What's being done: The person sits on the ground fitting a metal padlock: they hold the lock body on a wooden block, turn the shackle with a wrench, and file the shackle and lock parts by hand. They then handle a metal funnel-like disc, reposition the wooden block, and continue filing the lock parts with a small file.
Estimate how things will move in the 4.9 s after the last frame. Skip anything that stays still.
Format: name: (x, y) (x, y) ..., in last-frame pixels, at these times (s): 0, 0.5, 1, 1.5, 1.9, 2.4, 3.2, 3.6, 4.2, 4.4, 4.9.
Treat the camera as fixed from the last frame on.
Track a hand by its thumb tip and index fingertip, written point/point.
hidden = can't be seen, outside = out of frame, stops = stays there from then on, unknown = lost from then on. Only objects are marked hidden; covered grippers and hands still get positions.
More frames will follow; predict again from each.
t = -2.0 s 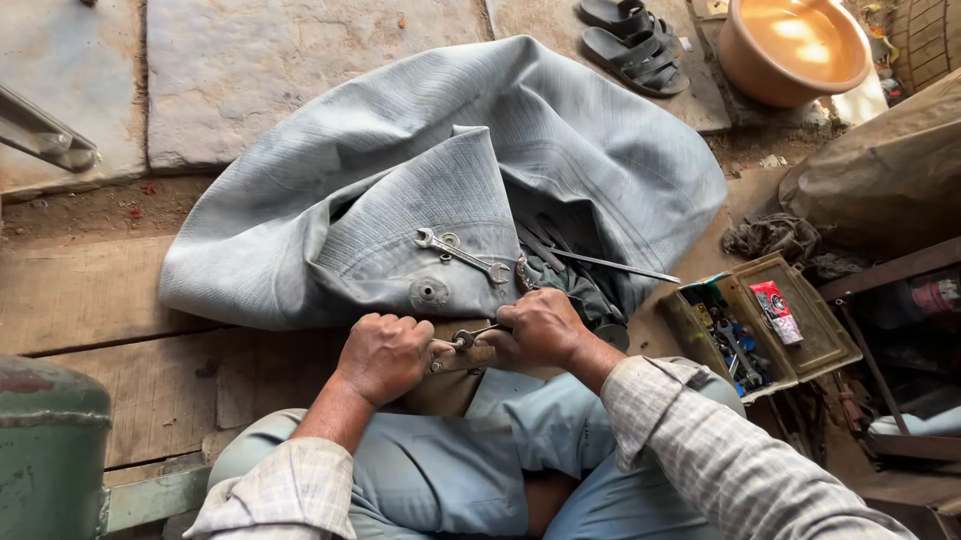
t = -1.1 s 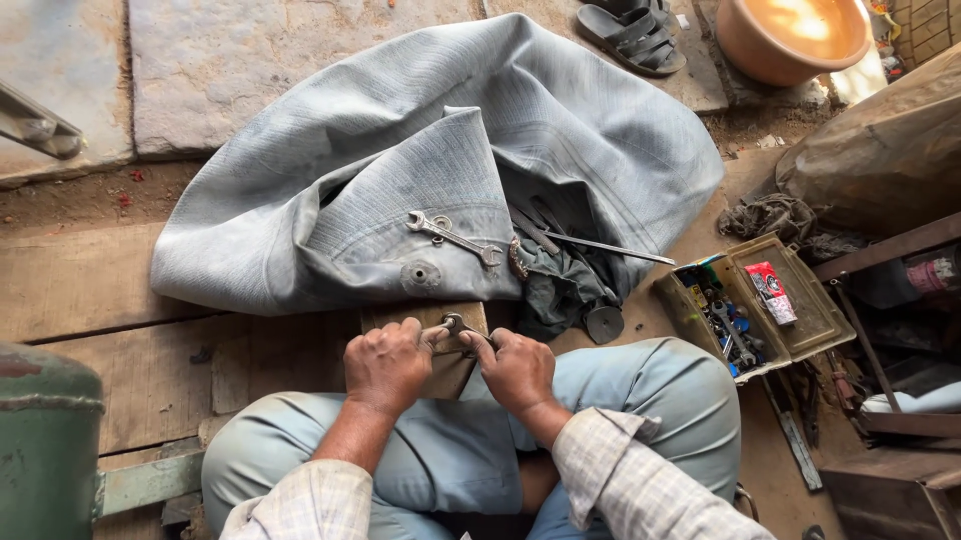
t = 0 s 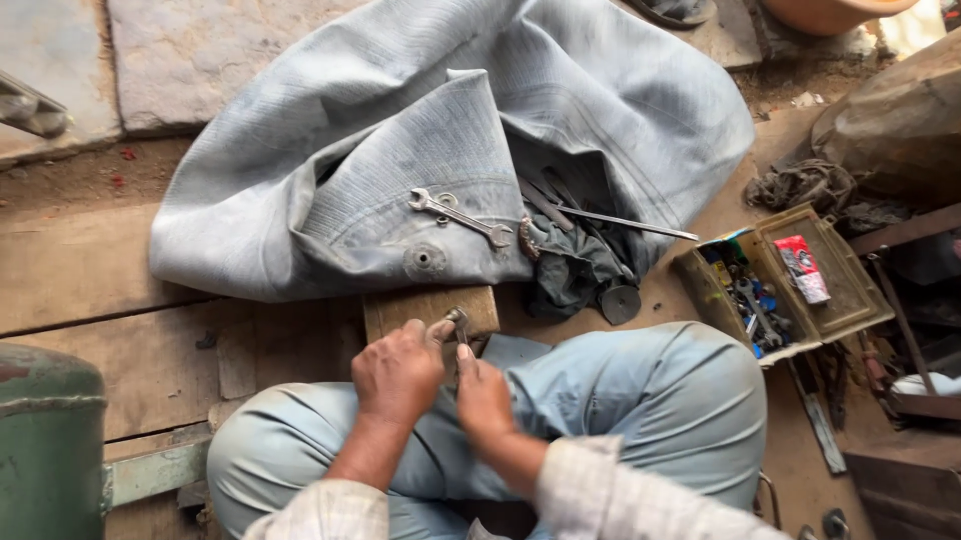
dark open-ended wrench: (464, 351) (490, 363) (509, 307) (516, 247) (530, 322) (521, 315) (482, 306) (483, 310) (487, 319) stops
left hand: (442, 323)/(422, 343) (448, 323)/(422, 347) (451, 335)/(419, 340) (446, 327)/(414, 345) (441, 332)/(414, 355) (431, 328)/(406, 345) (445, 334)/(416, 337) (437, 332)/(410, 335) (442, 335)/(396, 331) (444, 331)/(398, 330) (438, 327)/(399, 322)
right hand: (461, 348)/(460, 379) (490, 360)/(484, 384) (509, 312)/(528, 310) (516, 261)/(517, 253) (532, 338)/(530, 325) (526, 328)/(525, 323) (483, 308)/(505, 303) (480, 314)/(513, 312) (469, 322)/(514, 327) (470, 320)/(513, 327) (477, 315)/(512, 324)

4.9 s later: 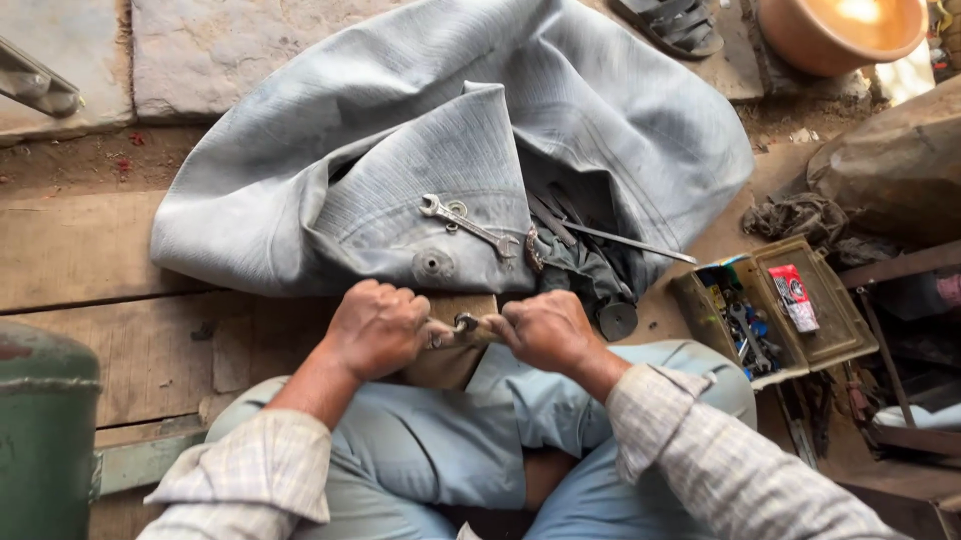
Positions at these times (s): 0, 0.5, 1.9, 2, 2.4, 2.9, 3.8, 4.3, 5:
dark open-ended wrench: (495, 324) (493, 322) (493, 330) (493, 333) (496, 345) (496, 344) (491, 358) (478, 363) (518, 331)
left hand: (447, 330)/(409, 323) (446, 333)/(413, 329) (452, 340)/(422, 330) (451, 336)/(420, 328) (454, 344)/(410, 336) (451, 344)/(409, 345) (438, 342)/(419, 352) (463, 337)/(438, 358) (453, 335)/(419, 341)
right hand: (484, 321)/(518, 332) (480, 326)/(515, 327) (479, 333)/(504, 342) (479, 336)/(505, 348) (486, 352)/(515, 346) (485, 350)/(516, 348) (478, 353)/(501, 384) (474, 350)/(458, 376) (514, 334)/(532, 332)

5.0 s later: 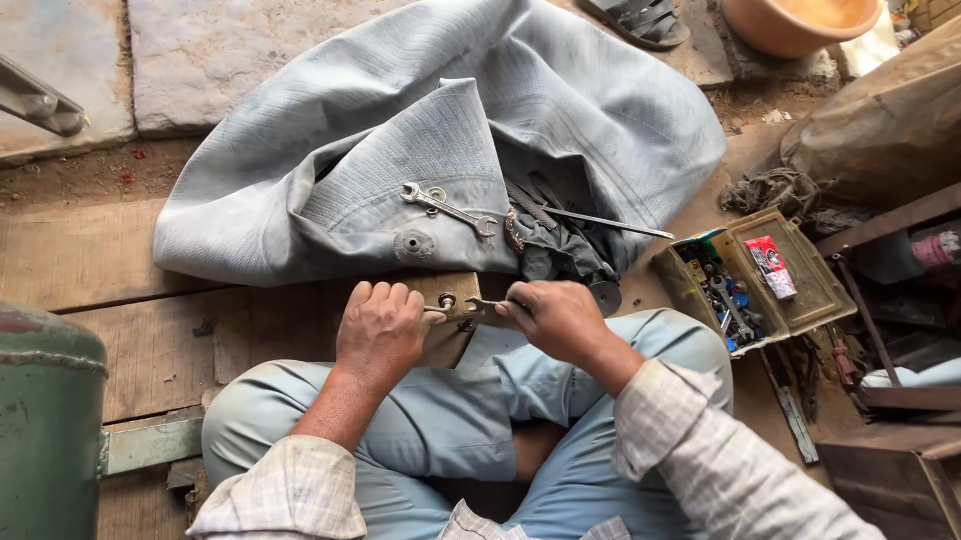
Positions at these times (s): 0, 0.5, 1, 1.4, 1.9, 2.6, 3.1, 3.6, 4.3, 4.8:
dark open-ended wrench: (502, 306) (469, 292) (475, 294) (476, 305) (477, 310) (485, 312) (488, 315) (494, 327) (485, 319) (471, 317)
bent metal stem (shackle) with nut: (434, 309) (431, 309) (429, 310) (426, 313) (425, 317) (433, 318) (439, 319) (448, 336) (427, 328) (420, 328)
left hand: (439, 312)/(407, 319) (434, 317)/(406, 314) (429, 314)/(399, 311) (435, 322)/(387, 315) (433, 328)/(389, 317) (439, 329)/(400, 328) (442, 323)/(409, 334) (456, 334)/(427, 348) (434, 331)/(405, 347) (435, 338)/(392, 337)
right hand: (498, 308)/(516, 307) (468, 294)/(484, 286) (468, 298)/(501, 296) (460, 307)/(502, 310) (464, 313)/(501, 320) (474, 315)/(511, 321) (485, 323)/(511, 328) (492, 338)/(515, 345) (492, 330)/(511, 329) (470, 322)/(497, 321)

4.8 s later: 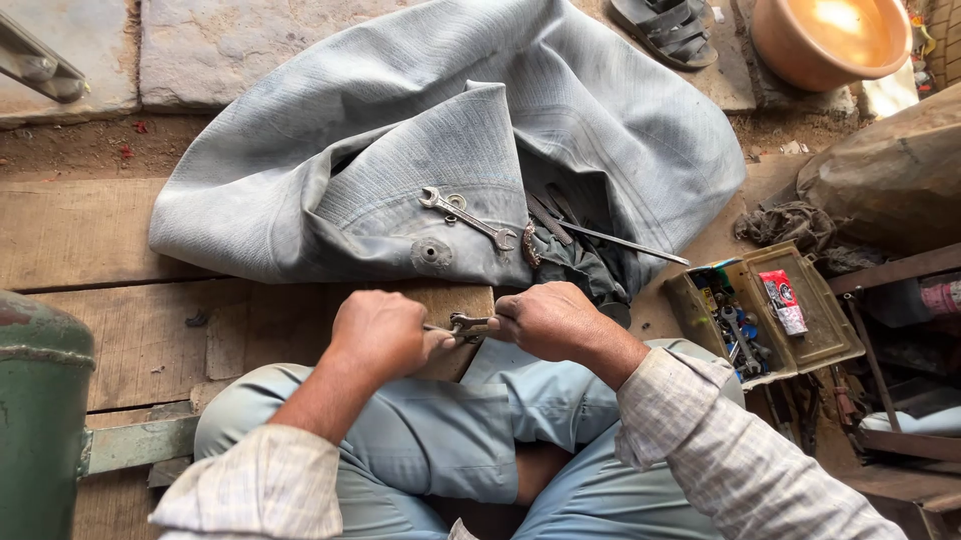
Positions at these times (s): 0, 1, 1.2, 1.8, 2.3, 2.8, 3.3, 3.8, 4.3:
dark open-ended wrench: (490, 321) (501, 297) (505, 303) (506, 297) (507, 296) (504, 302) (507, 306) (493, 316) (480, 336)
bent metal stem (shackle) with nut: (437, 328) (452, 304) (456, 310) (455, 303) (455, 296) (452, 296) (453, 293) (461, 289) (463, 314)
left hand: (452, 341)/(406, 336) (462, 308)/(422, 305) (462, 315)/(422, 310) (462, 304)/(426, 302) (460, 305)/(422, 303) (461, 298)/(423, 301) (460, 295)/(422, 309) (458, 289)/(436, 318) (467, 311)/(442, 341)
right hand: (489, 326)/(516, 327) (493, 311)/(525, 299) (491, 316)/(527, 302) (491, 310)/(528, 303) (492, 303)/(529, 304) (488, 304)/(520, 315) (483, 306)/(515, 324) (495, 294)/(511, 318) (478, 335)/(479, 372)

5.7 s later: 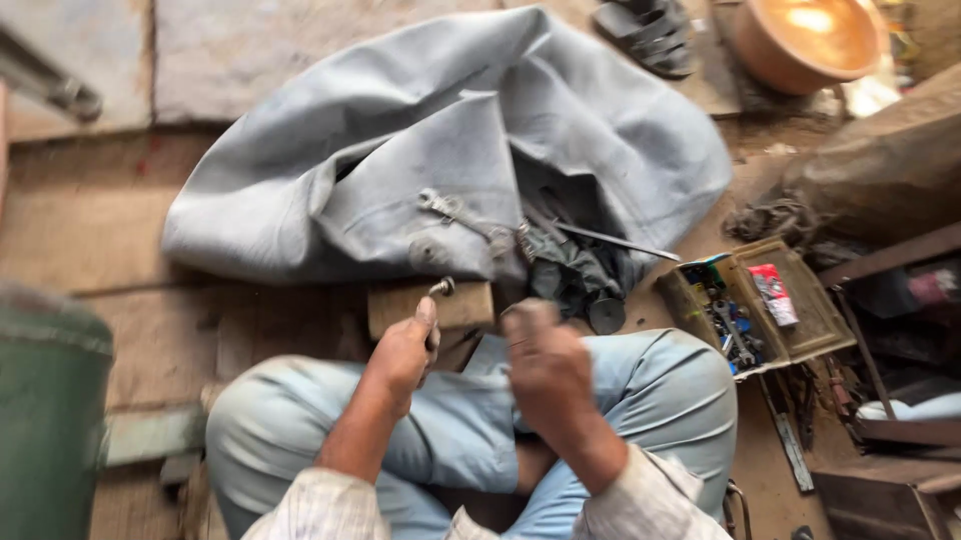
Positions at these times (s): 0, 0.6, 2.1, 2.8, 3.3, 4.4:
dark open-ended wrench: (514, 303) (529, 310) (491, 295) (491, 301) (493, 310) (485, 330)
bent metal stem (shackle) with nut: (432, 293) (447, 319) (444, 305) (443, 308) (442, 304) (455, 306)
left hand: (426, 295)/(436, 339) (453, 325)/(420, 344) (450, 318)/(413, 299) (449, 310)/(405, 300) (452, 312)/(405, 306) (457, 304)/(431, 332)
right hand: (504, 319)/(510, 310) (536, 319)/(535, 314) (479, 310)/(511, 294) (474, 316)/(517, 300) (473, 319)/(513, 320) (476, 315)/(493, 343)

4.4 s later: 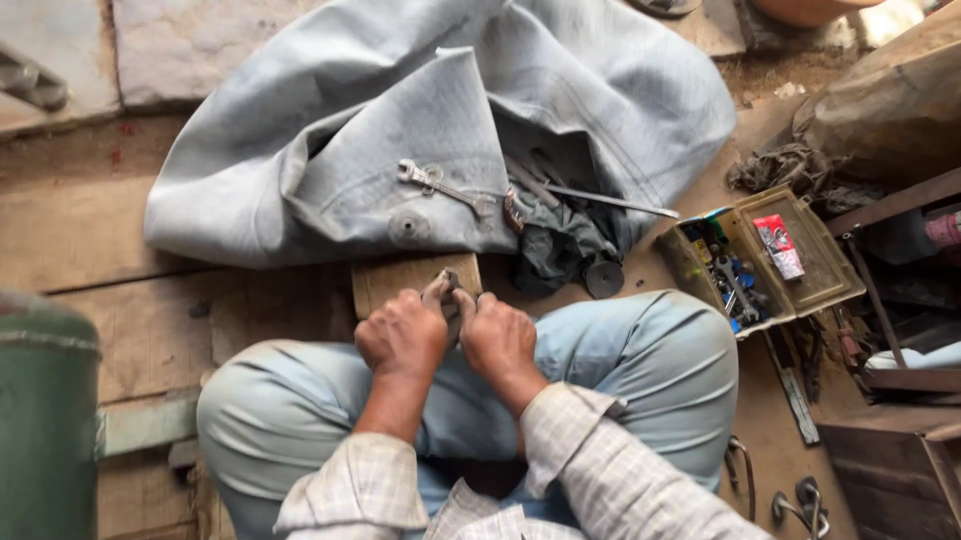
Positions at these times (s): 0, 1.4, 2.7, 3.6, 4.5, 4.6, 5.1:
dark open-ended wrench: (468, 305) (493, 298) (473, 278) (471, 272) (478, 262) (478, 273) (473, 272)
bent metal stem (shackle) with nut: (435, 282) (422, 308) (428, 287) (425, 285) (425, 275) (427, 287) (421, 280)
left hand: (437, 280)/(413, 311) (433, 316)/(394, 317) (435, 305)/(405, 288) (428, 299)/(387, 284) (431, 282)/(392, 270) (433, 290)/(396, 278) (423, 291)/(388, 278)
right hand: (458, 291)/(478, 317) (486, 292)/(520, 296) (465, 278)/(497, 277) (457, 281)/(497, 270) (472, 280)/(498, 266) (490, 274)/(501, 271) (458, 290)/(499, 283)

